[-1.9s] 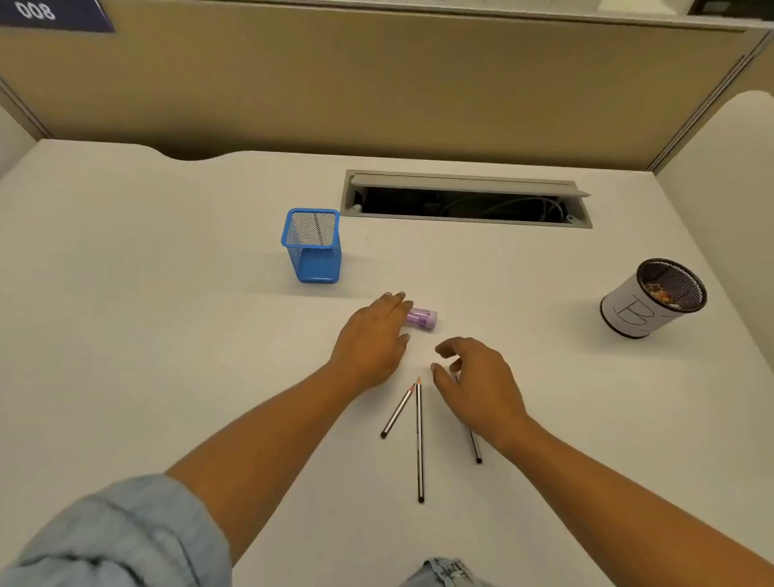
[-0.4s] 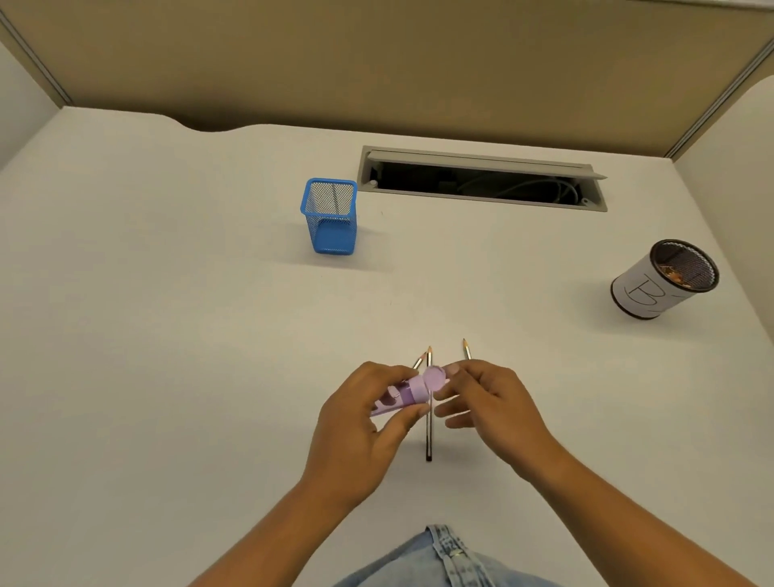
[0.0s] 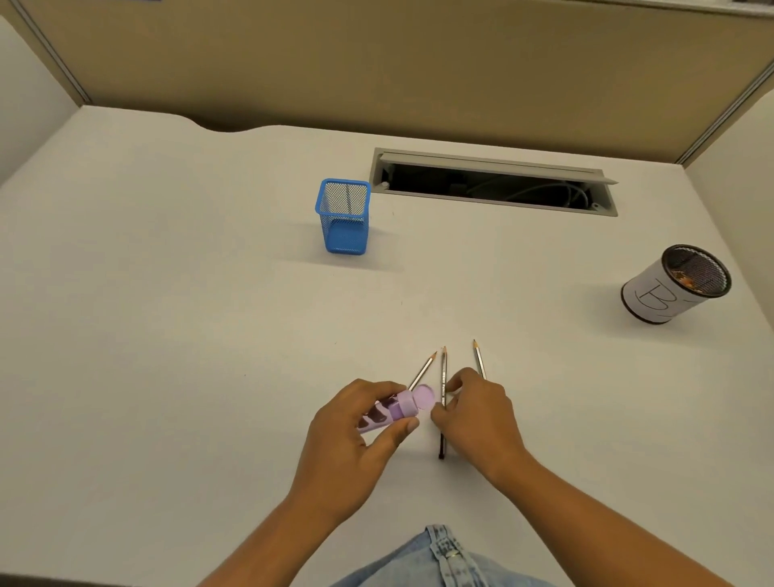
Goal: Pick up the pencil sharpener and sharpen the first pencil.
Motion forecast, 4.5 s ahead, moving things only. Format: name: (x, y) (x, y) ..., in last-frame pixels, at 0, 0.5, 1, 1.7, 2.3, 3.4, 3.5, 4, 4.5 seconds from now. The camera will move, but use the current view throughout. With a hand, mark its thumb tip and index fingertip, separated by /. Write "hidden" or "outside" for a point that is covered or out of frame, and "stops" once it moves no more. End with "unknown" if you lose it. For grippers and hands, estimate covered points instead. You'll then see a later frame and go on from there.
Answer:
purple pencil sharpener: (394, 409) (383, 379) (412, 398) (429, 461) (436, 490) (447, 457) (443, 455) (445, 462) (442, 485)
long striped pencil: (443, 403) (497, 397) (522, 410) (532, 455) (535, 480) (555, 433) (552, 436) (550, 441) (544, 464)
left hand: (416, 418)/(410, 392) (405, 391)/(398, 361) (437, 413)/(433, 374) (472, 477)/(449, 449) (479, 501)/(455, 488) (508, 475)/(471, 465) (494, 468)/(461, 455) (504, 478)/(459, 465) (494, 500)/(455, 483)
right hand: (433, 405)/(446, 390) (517, 421)/(496, 415) (548, 412)/(522, 410) (530, 451)/(571, 468) (519, 479)/(584, 490) (570, 423)/(605, 420) (542, 442)/(604, 449) (555, 441)/(602, 434) (553, 462)/(581, 458)

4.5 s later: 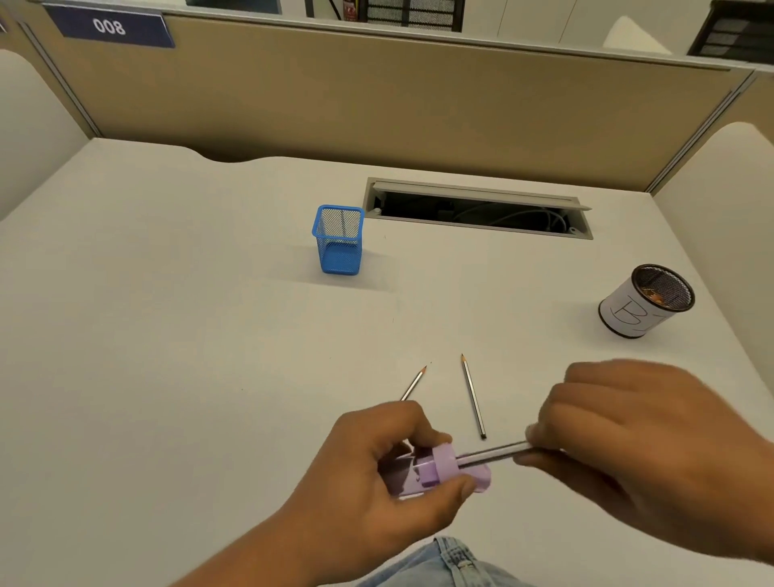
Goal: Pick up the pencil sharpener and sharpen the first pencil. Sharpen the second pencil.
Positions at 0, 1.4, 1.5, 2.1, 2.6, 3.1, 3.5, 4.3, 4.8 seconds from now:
purple pencil sharpener: (426, 470) (423, 449) (424, 447) (417, 435) (413, 418) (426, 420) (424, 409) (433, 417) (427, 444)
long striped pencil: (515, 449) (503, 441) (505, 440) (531, 416) (495, 359) (445, 371) stops
medium striped pencil: (473, 396) (473, 396) (473, 396) (473, 396) (473, 396) (473, 396) (473, 396) (475, 380) (508, 359)
left hand: (472, 482)/(437, 468) (462, 467)/(438, 448) (462, 466)/(445, 446) (457, 450)/(437, 422) (455, 430)/(434, 405) (467, 436)/(448, 403) (464, 428)/(447, 392) (475, 443)/(460, 402) (476, 477)/(452, 430)
right hand: (524, 448)/(549, 446) (517, 442)/(535, 466) (521, 439)/(533, 457) (535, 425)/(534, 430) (495, 373)/(490, 371) (437, 364)/(443, 363) (435, 361)/(441, 361) (468, 382)/(485, 382) (504, 371)/(499, 366)

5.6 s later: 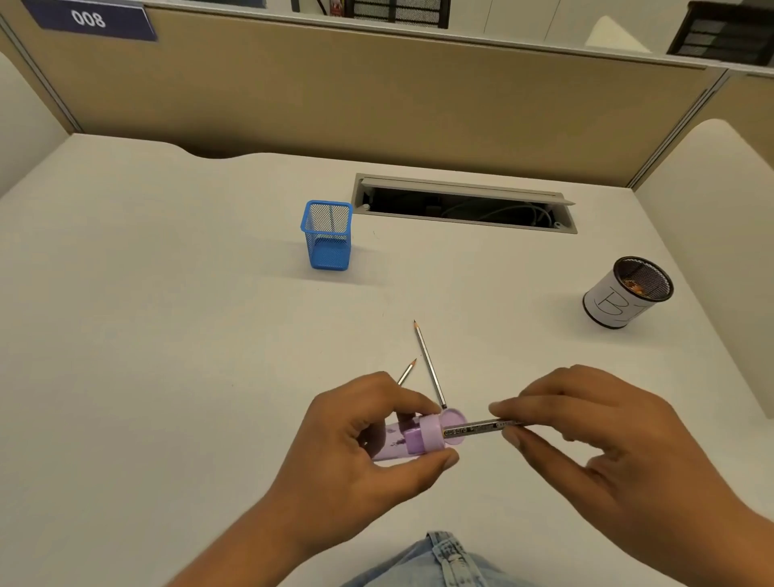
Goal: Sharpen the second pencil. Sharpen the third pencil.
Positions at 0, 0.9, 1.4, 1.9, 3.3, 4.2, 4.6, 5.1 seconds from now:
purple pencil sharpener: (414, 438) (423, 453) (420, 447) (433, 453) (410, 458) (397, 386) (393, 384) (393, 375)
medium striped pencil: (484, 426) (494, 432) (497, 426) (496, 431) (473, 441) (476, 350) (462, 353) (461, 355)
left hand: (457, 459)/(447, 420) (474, 473)/(464, 447) (466, 468)/(448, 443) (463, 468)/(466, 445) (440, 459)/(441, 430) (440, 383)/(426, 373) (430, 389)/(422, 368) (427, 379)/(420, 358)
right hand: (509, 430)/(488, 415) (499, 441)/(511, 442) (483, 454)/(501, 443) (491, 451)/(523, 461) (462, 428)/(482, 489) (466, 350)/(467, 348) (452, 354)/(461, 355) (450, 357)/(464, 357)

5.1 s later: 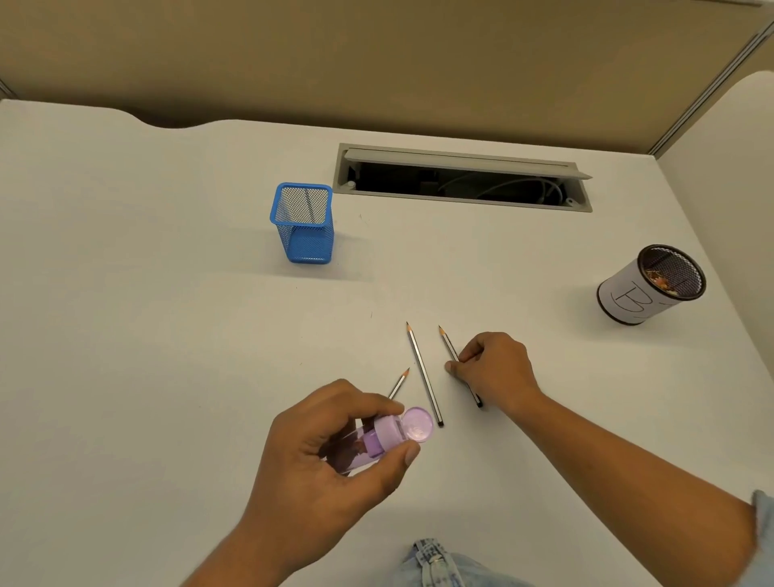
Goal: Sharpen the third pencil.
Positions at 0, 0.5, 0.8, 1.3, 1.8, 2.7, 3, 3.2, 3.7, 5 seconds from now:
purple pencil sharpener: (374, 441) (372, 475) (361, 526) outside (310, 545) outside (403, 584) (406, 579) (398, 537) (382, 486)
short striped pencil: (394, 391) (394, 391) (394, 391) (382, 399) (437, 528) (447, 566) (453, 572) (470, 543) (452, 528) (454, 472)
left hand: (417, 444)/(407, 416) (426, 479)/(412, 444) (423, 541)/(400, 482) outside/(340, 542) (368, 547)/(356, 507) outside/(421, 583) outside/(438, 579) outside/(446, 577) (435, 549)/(427, 522) (423, 495)/(413, 458)
right hand: (448, 365)/(463, 365) (443, 358)/(461, 375) (382, 392)/(402, 393) (386, 411)/(387, 400) (466, 554)/(448, 533) (457, 580)/(465, 582) (448, 576)/outside (483, 555)/(501, 544) (445, 509)/(486, 572) (437, 473)/(438, 487)

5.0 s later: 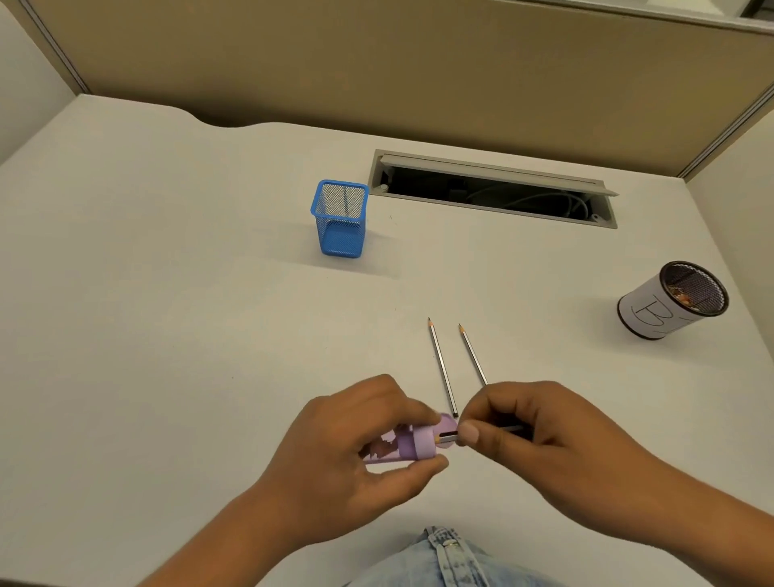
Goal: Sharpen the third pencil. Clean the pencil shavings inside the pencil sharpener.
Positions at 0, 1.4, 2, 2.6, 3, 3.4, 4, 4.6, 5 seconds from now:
purple pencil sharpener: (406, 443) (410, 460) (411, 463) (417, 460) (418, 463) (415, 457) (391, 409) (383, 397) (377, 387)
short striped pencil: (474, 433) (460, 457) (459, 458) (480, 455) (463, 458) (463, 449) (496, 411) (432, 365) (420, 358)
left hand: (443, 454)/(436, 421) (453, 483)/(451, 450) (451, 479)/(452, 450) (457, 474)/(459, 442) (456, 474)/(457, 436) (459, 470)/(454, 436) (428, 417)/(416, 390) (422, 394)/(410, 376) (408, 385)/(400, 369)
right hand: (460, 428)/(457, 448) (467, 468)/(492, 479) (457, 441)/(470, 477) (458, 476)/(467, 465) (460, 436)/(464, 467) (471, 452)/(462, 448) (493, 417)/(477, 415) (438, 368)/(432, 362) (421, 364)/(428, 360)

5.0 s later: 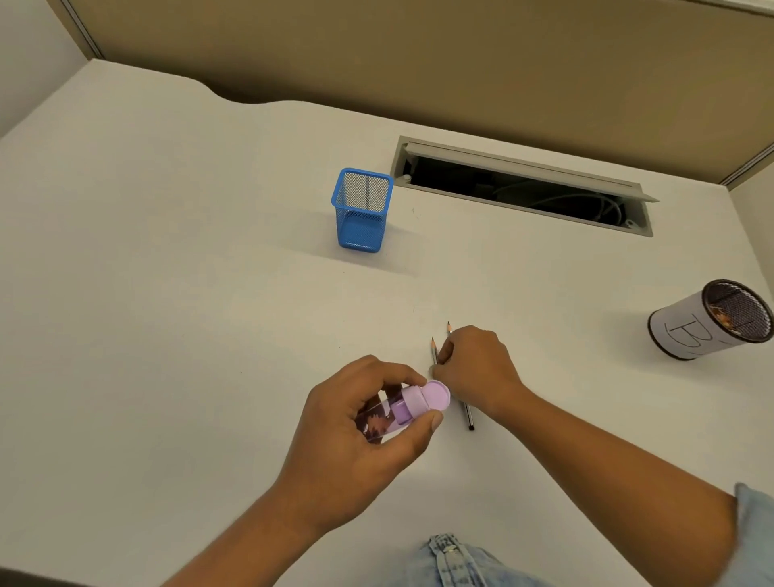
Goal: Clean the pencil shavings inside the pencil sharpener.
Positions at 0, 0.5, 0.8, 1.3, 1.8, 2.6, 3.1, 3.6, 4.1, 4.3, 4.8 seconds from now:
purple pencil sharpener: (402, 409) (397, 403) (410, 406) (456, 471) (493, 530) (445, 573) (629, 519) (731, 433) (732, 343) (736, 317) (729, 291)
left hand: (436, 410)/(427, 390) (433, 403)/(425, 385) (449, 406)/(440, 387) (507, 489)/(493, 455) (548, 558)/(492, 512) outside/(477, 551) outside/(651, 545) (702, 436)/(697, 464) (677, 347)/(695, 371) (739, 315)/(733, 339) (722, 301)/(733, 277)
right hand: (438, 371)/(445, 367) (437, 350)/(452, 358) (464, 361)/(443, 381) (509, 475)/(486, 451) (561, 578)/(510, 484) (466, 515)/(509, 559) (619, 467)/(656, 522) (745, 397)/(748, 450) (751, 315)/(749, 359) (744, 284)/(747, 330) (751, 289)/(743, 282)

